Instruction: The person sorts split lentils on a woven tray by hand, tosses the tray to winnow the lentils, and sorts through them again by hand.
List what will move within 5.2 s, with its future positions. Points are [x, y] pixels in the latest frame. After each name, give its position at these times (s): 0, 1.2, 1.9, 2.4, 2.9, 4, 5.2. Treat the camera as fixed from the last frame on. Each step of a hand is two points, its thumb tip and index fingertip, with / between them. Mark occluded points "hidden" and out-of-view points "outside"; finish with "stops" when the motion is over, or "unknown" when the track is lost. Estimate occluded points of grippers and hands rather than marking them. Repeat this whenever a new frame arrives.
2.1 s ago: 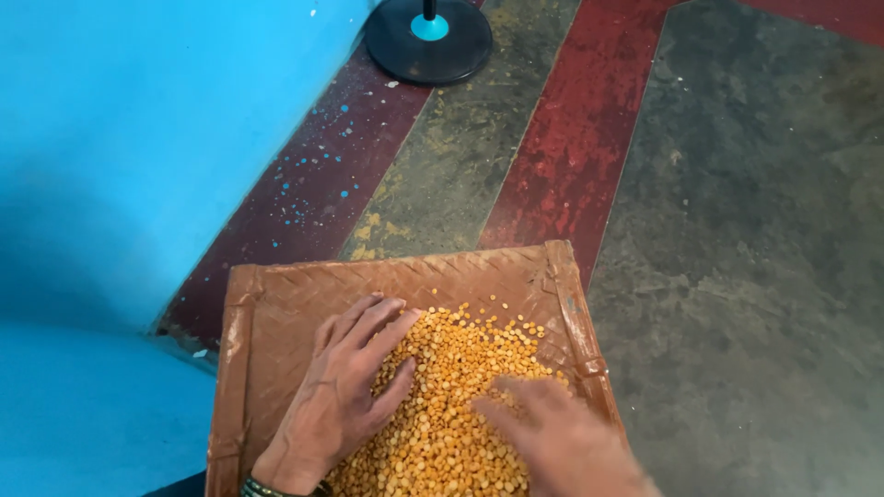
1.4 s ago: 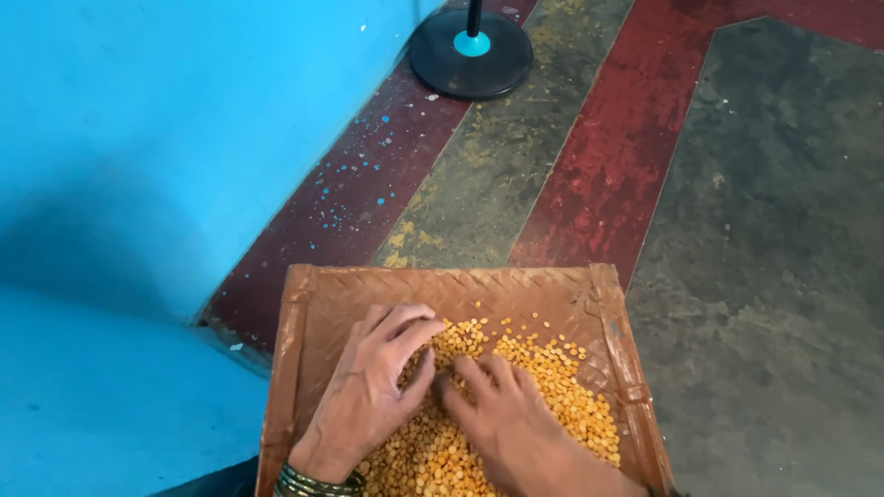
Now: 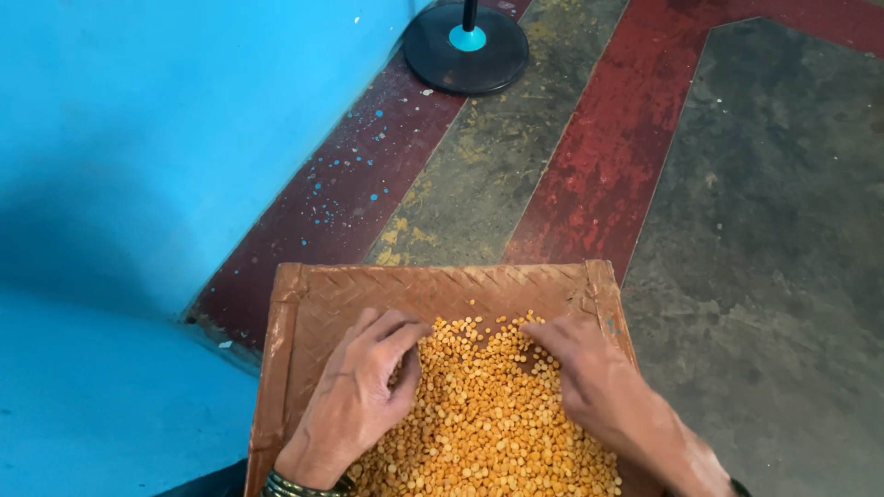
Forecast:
pile of yellow split lentils: [481, 411] [452, 411] [462, 411] [464, 417] [474, 405] [459, 459] [475, 449]
left hand: [413, 359]/[425, 327] [369, 338]/[383, 297] [376, 338]/[392, 300] [388, 309]/[387, 270] [386, 311]/[385, 275] [419, 332]/[415, 291] [395, 325]/[403, 296]
right hand: [570, 366]/[531, 325] [529, 351]/[491, 313] [456, 387]/[402, 351] [511, 328]/[469, 310] [454, 412]/[399, 386] [493, 351]/[452, 317] [524, 340]/[478, 312]

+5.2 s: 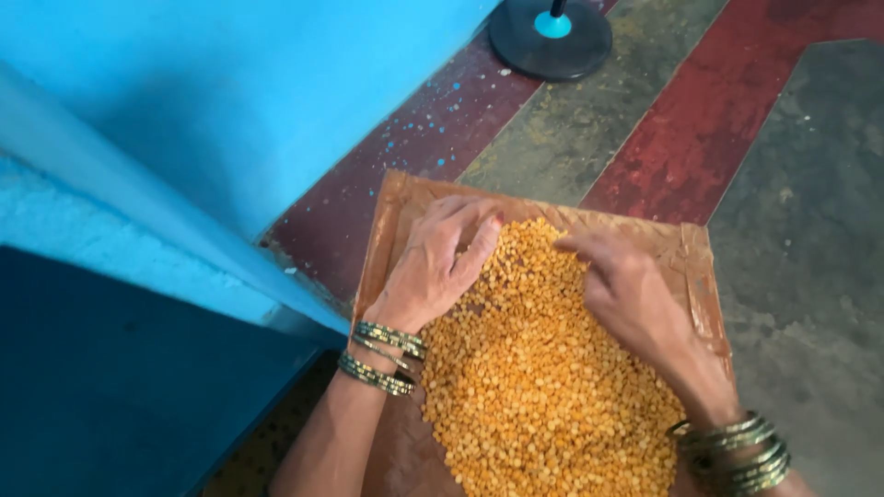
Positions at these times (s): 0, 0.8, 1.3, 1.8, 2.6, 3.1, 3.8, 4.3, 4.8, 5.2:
pile of yellow split lentils: [539, 366] [541, 355] [545, 368] [541, 357] [541, 357] [535, 345] [544, 345] [532, 361] [528, 350] [532, 351]
left hand: [496, 226]/[496, 212] [500, 237]/[500, 216] [521, 270]/[522, 230] [530, 303]/[544, 259] [495, 322]/[523, 272] [499, 312]/[520, 267] [503, 289]/[516, 245] [522, 309]/[521, 252] [510, 320]/[524, 262] [502, 314]/[514, 283]
right hand: [600, 273]/[557, 243] [608, 304]/[550, 281] [597, 316]/[537, 283] [596, 403]/[544, 385] unknown

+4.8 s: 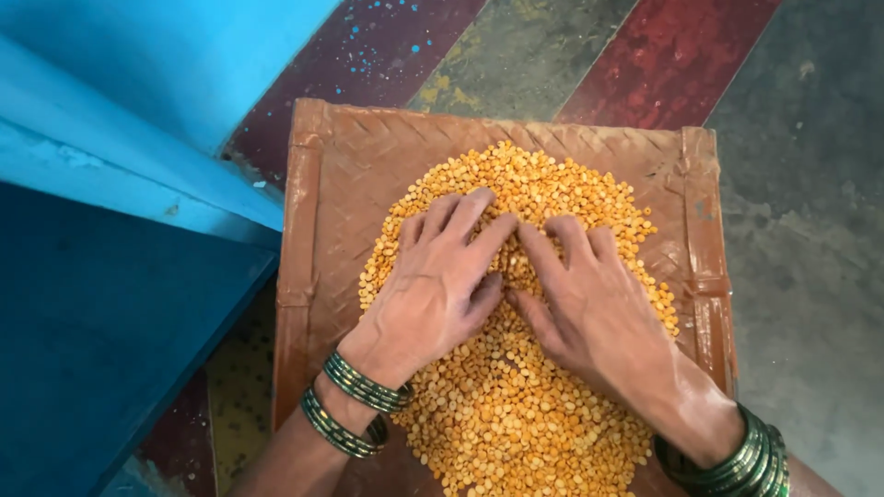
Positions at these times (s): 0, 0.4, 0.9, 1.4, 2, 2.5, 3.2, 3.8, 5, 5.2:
left hand: [493, 286]/[511, 218] [484, 279]/[498, 245] [499, 255]/[488, 253] [516, 286]/[521, 260] [526, 303]/[530, 257] [510, 272]/[516, 248] [522, 306]/[512, 230] [500, 289]/[500, 228] [499, 292]/[517, 247] [482, 276]/[499, 230]
right hand: [520, 298]/[527, 222] [541, 316]/[526, 269] [623, 311]/[588, 276] [663, 440]/[614, 442] [668, 341]/[593, 310] [620, 320]/[555, 289] [562, 297]/[563, 233] [524, 286]/[520, 223] [619, 366]/[554, 337] [630, 373]/[569, 361]

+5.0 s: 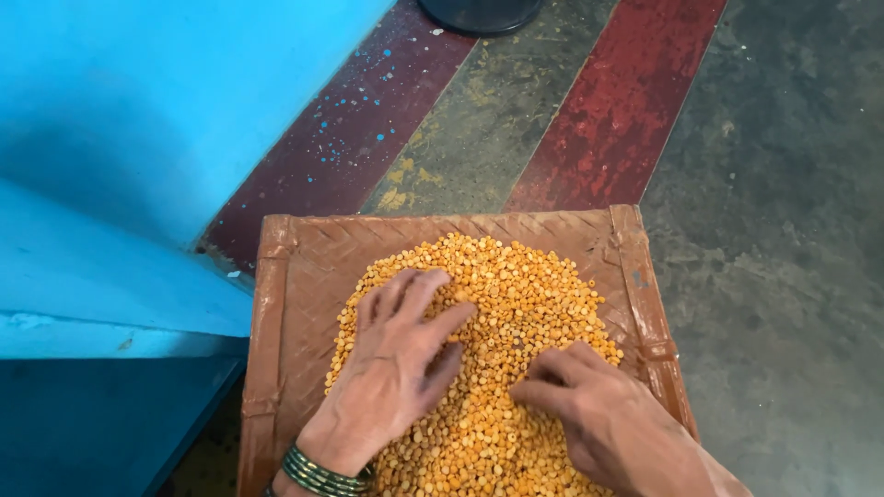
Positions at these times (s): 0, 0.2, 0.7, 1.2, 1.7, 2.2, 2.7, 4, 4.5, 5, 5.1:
left hand: [457, 355]/[469, 310] [440, 340]/[451, 296] [443, 345]/[456, 294] [452, 355]/[465, 307] [435, 337]/[442, 286] [428, 331]/[439, 283] [419, 330]/[433, 282] [419, 322]/[433, 276] [425, 326]/[434, 274] [455, 343]/[443, 278] [458, 353]/[446, 277]
right hand: [579, 415]/[515, 392] [589, 421]/[532, 414] [562, 326]/[511, 292] [560, 347]/[524, 331] [519, 385]/[464, 364] [562, 347]/[524, 324] [530, 319]/[482, 282] [533, 384]/[476, 373] [513, 395]/[444, 360] [551, 339]/[510, 321] [542, 382]/[496, 380]

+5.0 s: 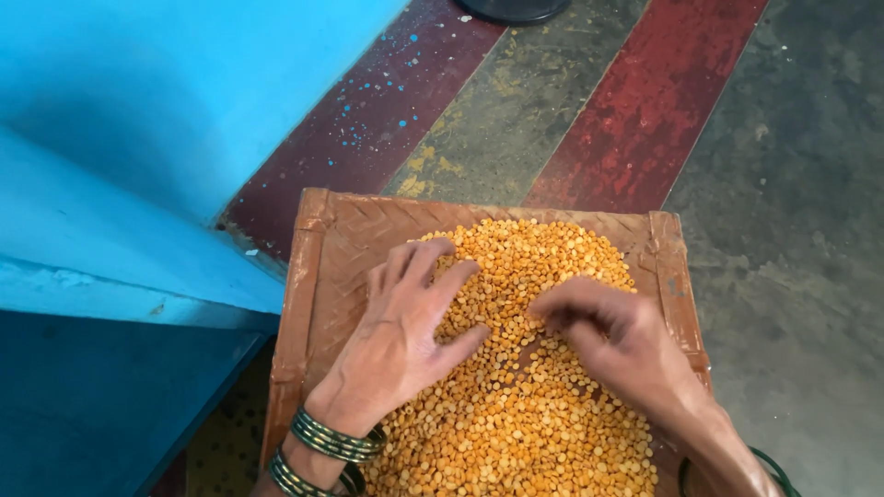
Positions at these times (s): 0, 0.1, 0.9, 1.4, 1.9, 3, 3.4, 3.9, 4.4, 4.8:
left hand: [479, 335]/[471, 268] [481, 346]/[473, 267] [487, 352]/[476, 260] [475, 343]/[461, 246] [459, 309]/[440, 224] [442, 291]/[433, 216] [483, 334]/[460, 234] [469, 317]/[450, 225] [460, 291]/[433, 211] [458, 284]/[430, 207]
right hand: [577, 337]/[536, 316] [567, 380]/[519, 375] [574, 369]/[506, 338] [578, 376]/[516, 344] [582, 424]/[526, 426] [506, 459]/[458, 432] [578, 331]/[537, 282] [584, 441]/[536, 443] outside/[422, 475] [522, 392]/[476, 324]

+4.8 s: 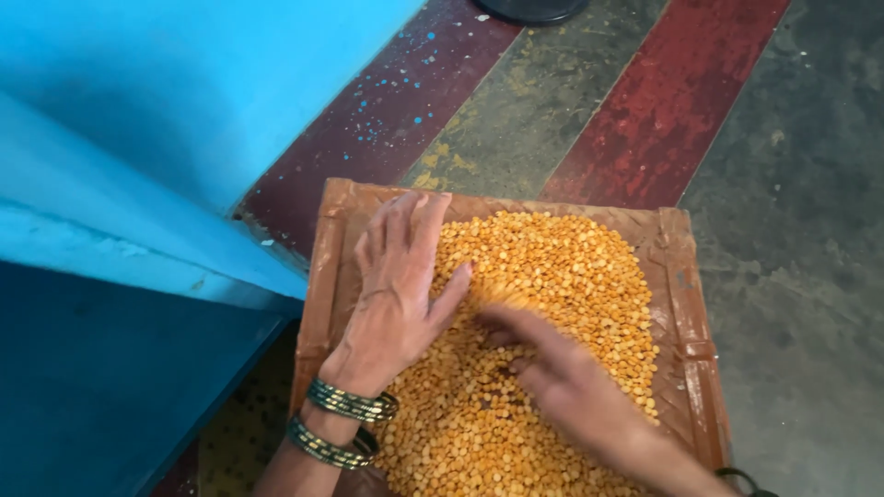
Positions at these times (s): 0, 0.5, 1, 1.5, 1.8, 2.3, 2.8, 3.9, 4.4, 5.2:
pile of yellow split lentils: [518, 352] [519, 350] [519, 353] [520, 351] [523, 352] [525, 350] [515, 349] [516, 348] [530, 366] [521, 361]
left hand: [468, 267]/[442, 191] [465, 268]/[445, 196] [466, 267]/[450, 196] [465, 268]/[447, 197] [465, 269]/[448, 196] [467, 272]/[453, 198] [476, 283]/[467, 210] [465, 271]/[454, 206] [467, 263]/[460, 206] [474, 279]/[466, 222]
right hand: [529, 375]/[485, 309] [495, 484]/[462, 463] [530, 359]/[483, 299] [540, 404]/[488, 384] [541, 406]/[467, 375] [565, 447]/[520, 438] [569, 376]/[505, 334] [483, 360]/[472, 279] [535, 389]/[494, 377] [515, 308]/[513, 247]

